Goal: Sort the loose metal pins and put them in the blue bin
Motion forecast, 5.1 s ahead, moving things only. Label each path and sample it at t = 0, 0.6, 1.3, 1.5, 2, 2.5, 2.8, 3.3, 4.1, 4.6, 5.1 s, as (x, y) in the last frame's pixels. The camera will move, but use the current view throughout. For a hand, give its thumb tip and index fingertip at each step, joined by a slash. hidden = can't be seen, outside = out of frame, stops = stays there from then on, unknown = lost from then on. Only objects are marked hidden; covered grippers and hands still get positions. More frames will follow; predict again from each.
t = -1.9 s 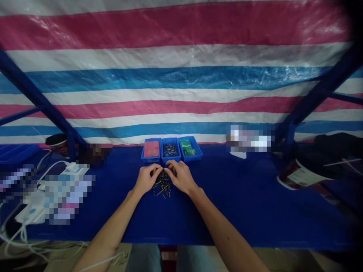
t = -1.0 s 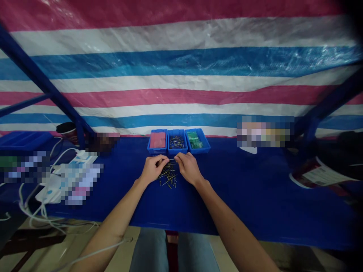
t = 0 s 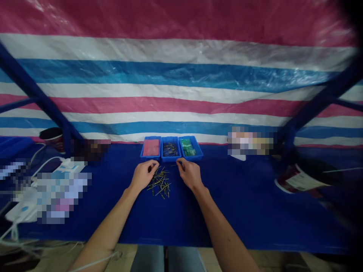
thin metal pin: hidden (174, 166) (166, 171) stops
left hand: (159, 165)/(160, 168) (163, 167)/(164, 168) (165, 171)/(165, 174) (165, 170)/(166, 173) (165, 171)/(165, 172) (164, 171)/(165, 173) (165, 171)/(165, 174) (165, 171)/(165, 174) (164, 170)/(165, 173) (164, 169)/(164, 173) (163, 167)/(164, 172)
right hand: (179, 163)/(177, 163) (177, 166)/(176, 166) (169, 170)/(167, 172) stops

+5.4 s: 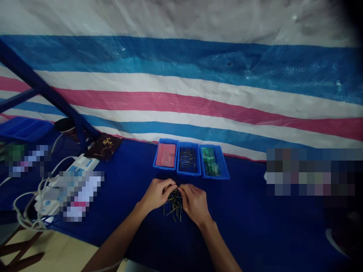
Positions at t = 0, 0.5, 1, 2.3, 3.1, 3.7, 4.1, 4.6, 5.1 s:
left hand: (176, 187)/(176, 190) (175, 185)/(175, 191) (176, 187)/(176, 190) (176, 187)/(176, 191) (175, 187)/(175, 190) (165, 172)/(166, 176) (171, 175)/(170, 181) (173, 179)/(172, 181) (174, 183)/(176, 182)
right hand: (181, 189)/(179, 191) (181, 189)/(177, 187) (184, 189)/(177, 186) (184, 189)/(179, 184) (186, 188)/(184, 194) (192, 185)/(188, 178) (186, 185)/(181, 180) (185, 185)/(182, 187) (189, 185)/(187, 186)

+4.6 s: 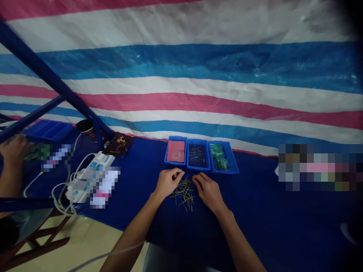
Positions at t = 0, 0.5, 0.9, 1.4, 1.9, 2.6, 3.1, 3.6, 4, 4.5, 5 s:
left hand: (183, 173)/(183, 175) (185, 176)/(186, 176) (193, 187)/(194, 183) (189, 184)/(191, 184) (191, 185)/(190, 183) (191, 185)/(191, 185) stops
right hand: (195, 180)/(192, 181) (199, 179)/(196, 180) (198, 184)/(195, 184) (194, 188)/(192, 183) (191, 188)/(189, 186) (194, 188)/(190, 185) stops

